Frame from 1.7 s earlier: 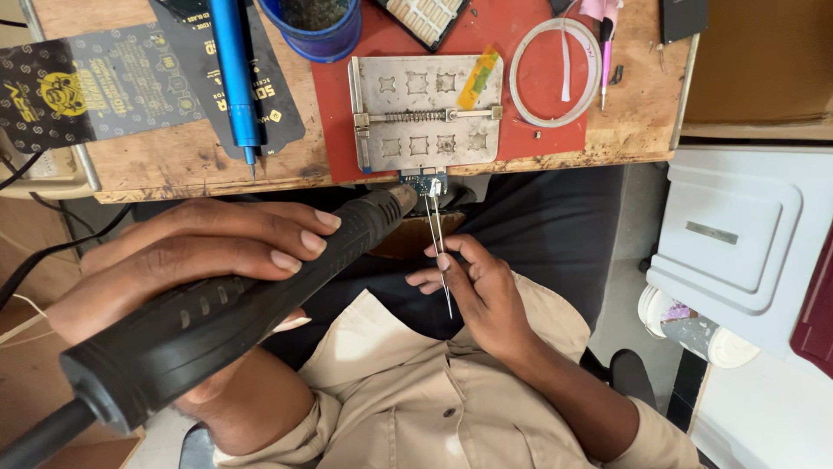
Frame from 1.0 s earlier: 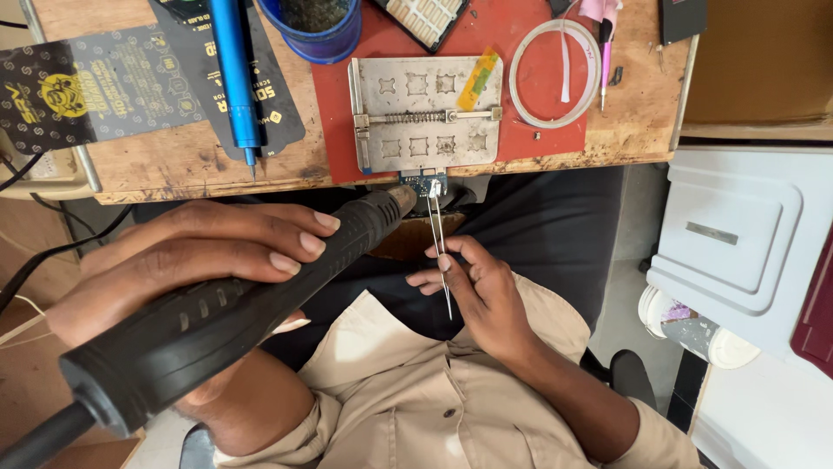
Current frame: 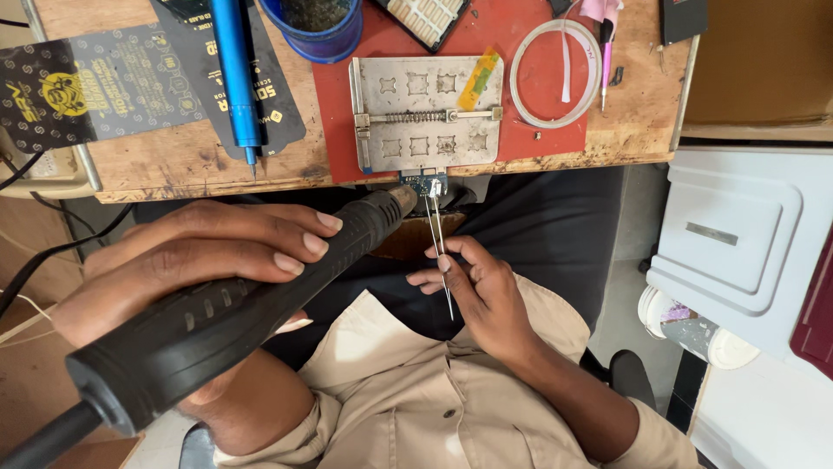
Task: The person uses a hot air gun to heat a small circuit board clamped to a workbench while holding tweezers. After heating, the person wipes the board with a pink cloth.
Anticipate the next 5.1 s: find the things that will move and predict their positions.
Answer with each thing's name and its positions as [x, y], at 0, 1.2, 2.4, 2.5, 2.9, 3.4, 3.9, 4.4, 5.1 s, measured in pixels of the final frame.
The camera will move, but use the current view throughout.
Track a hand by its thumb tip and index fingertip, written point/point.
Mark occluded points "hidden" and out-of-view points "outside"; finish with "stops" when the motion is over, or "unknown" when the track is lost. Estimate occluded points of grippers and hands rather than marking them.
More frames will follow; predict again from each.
left hand: [242, 300]/[269, 259] [239, 316]/[264, 268] [251, 312]/[271, 266] [246, 306]/[270, 265] [255, 310]/[275, 265] [255, 315]/[275, 264] [256, 310]/[278, 262] [261, 309]/[277, 262] [272, 311]/[281, 263]

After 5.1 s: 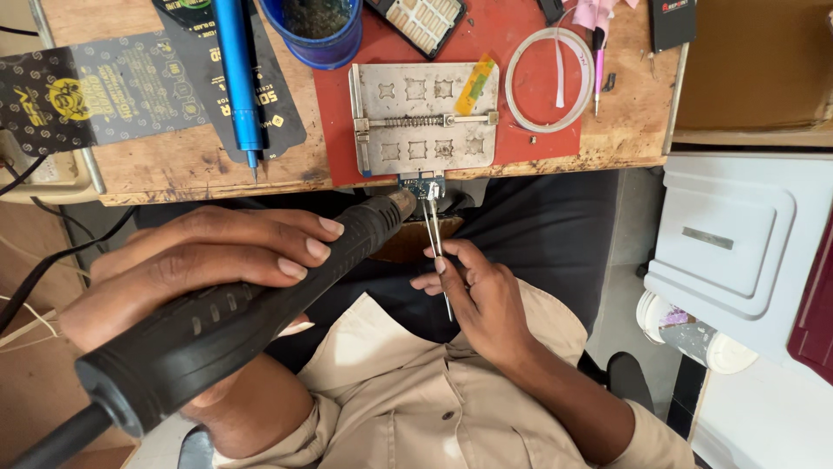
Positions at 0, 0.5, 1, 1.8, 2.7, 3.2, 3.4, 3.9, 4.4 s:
metal tweezers: [439, 255] [439, 256] [442, 256] [439, 256] [534, 184] [484, 196] [483, 195] [487, 196] [474, 251]
left hand: [275, 303]/[283, 259] [270, 308]/[280, 259] [272, 306]/[283, 259] [276, 304]/[280, 259] [203, 324]/[271, 264] [246, 283]/[305, 273] [250, 302]/[301, 274] [213, 322]/[265, 294] [238, 327]/[276, 281]
right hand: [441, 262]/[435, 253] [442, 261]/[435, 252] [441, 259]/[436, 251] [442, 260]/[435, 253] [532, 190]/[535, 171] [491, 197]/[496, 186] [489, 197]/[494, 188] [496, 192]/[502, 183] [476, 249]/[463, 242]

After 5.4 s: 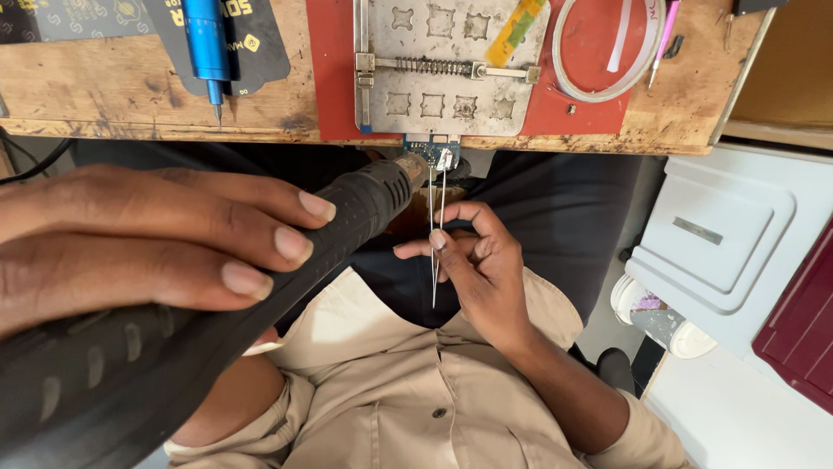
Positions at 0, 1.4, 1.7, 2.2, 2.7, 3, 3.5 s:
black hot air gun: [189, 323] [182, 335] stops
left hand: [181, 362]/[249, 281] [191, 377]/[241, 299] [179, 373]/[238, 300] [195, 389]/[243, 301] [186, 400]/[231, 307] [184, 385]/[244, 304] [195, 395]/[252, 301]

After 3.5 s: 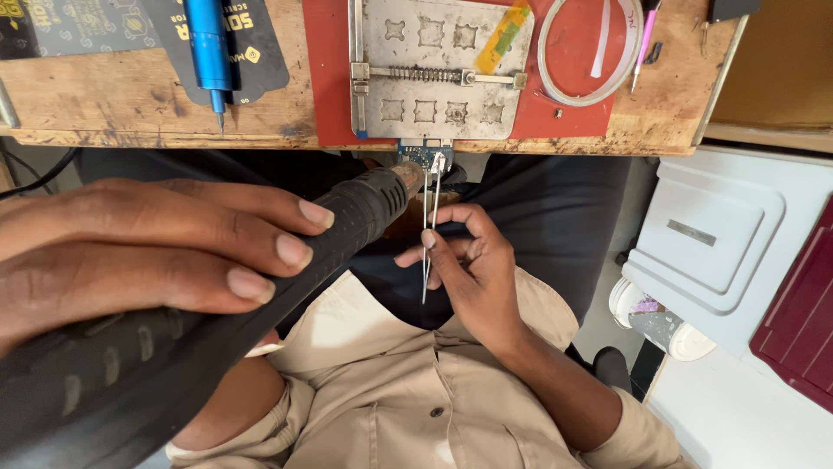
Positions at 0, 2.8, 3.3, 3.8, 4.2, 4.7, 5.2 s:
metal tweezers: [428, 237] [532, 232] [474, 246] [436, 230] [422, 233] [432, 232] [432, 235]
right hand: [428, 234]/[430, 224] [531, 240]/[545, 224] [479, 248]/[478, 234] [435, 233]/[442, 225] [422, 235]/[427, 225] [431, 232]/[437, 225] [430, 234]/[437, 225]

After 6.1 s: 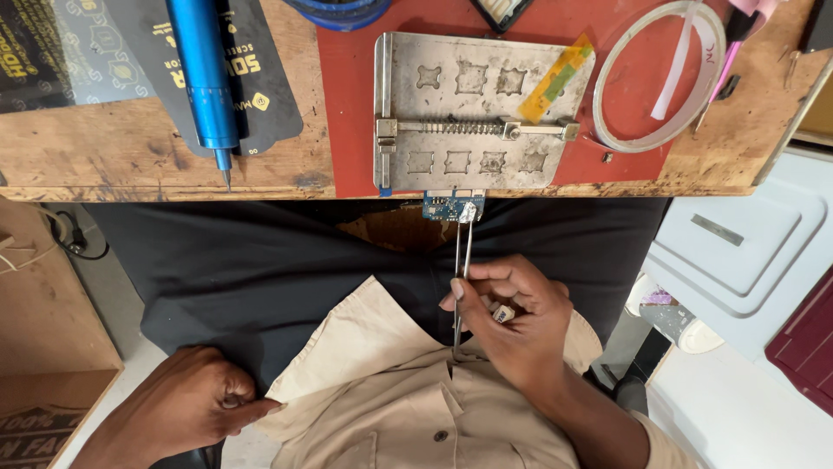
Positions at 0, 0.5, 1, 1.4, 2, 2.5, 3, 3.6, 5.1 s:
metal tweezers: [459, 284] [449, 285] [456, 283] [448, 287] [459, 286] [451, 279] [549, 259] [738, 101] [738, 101]
pink cloth: [758, 7] [758, 7] [758, 7] [758, 7] [758, 7] [758, 7] [758, 7] [758, 7] [743, 103]
left hand: [271, 410]/[222, 422] [273, 410]/[223, 425] [272, 407]/[222, 420] [275, 408]/[225, 422] [275, 408]/[230, 421] [278, 406]/[232, 423] [276, 403]/[231, 417] [281, 393]/[237, 396] outside
right hand: [459, 283]/[469, 273] [449, 286]/[458, 275] [453, 282]/[460, 271] [450, 286]/[458, 276] [457, 288]/[467, 273] [454, 286]/[464, 270] [552, 265]/[569, 248] outside outside

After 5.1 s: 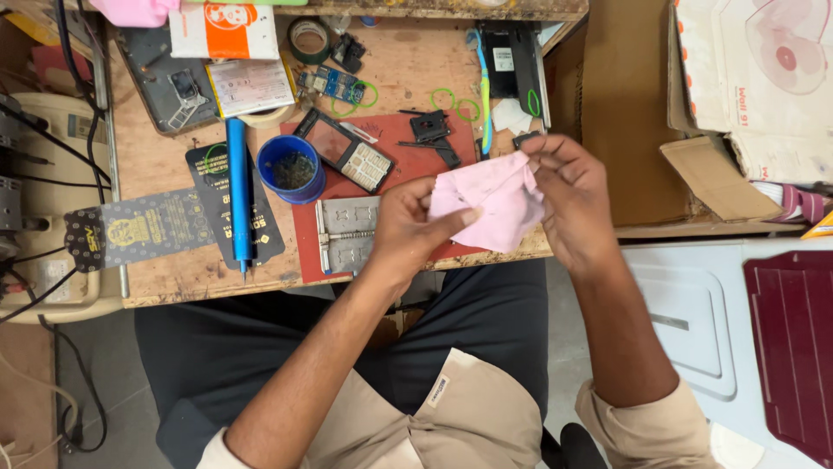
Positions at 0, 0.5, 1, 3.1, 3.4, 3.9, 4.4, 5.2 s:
pink cloth: [487, 202] [429, 214] [412, 152] [426, 327] [388, 349] [438, 342] [396, 310] [383, 295]
clear plastic bottle: hidden outside [613, 46] outside hidden hidden hidden hidden
left hand: [471, 214]/[470, 194] [435, 199]/[435, 179] [412, 147]/[424, 143] [398, 361]/[411, 350] [377, 369]/[384, 356] [357, 252]/[357, 234] [365, 245]/[366, 237] [359, 244]/[366, 238]

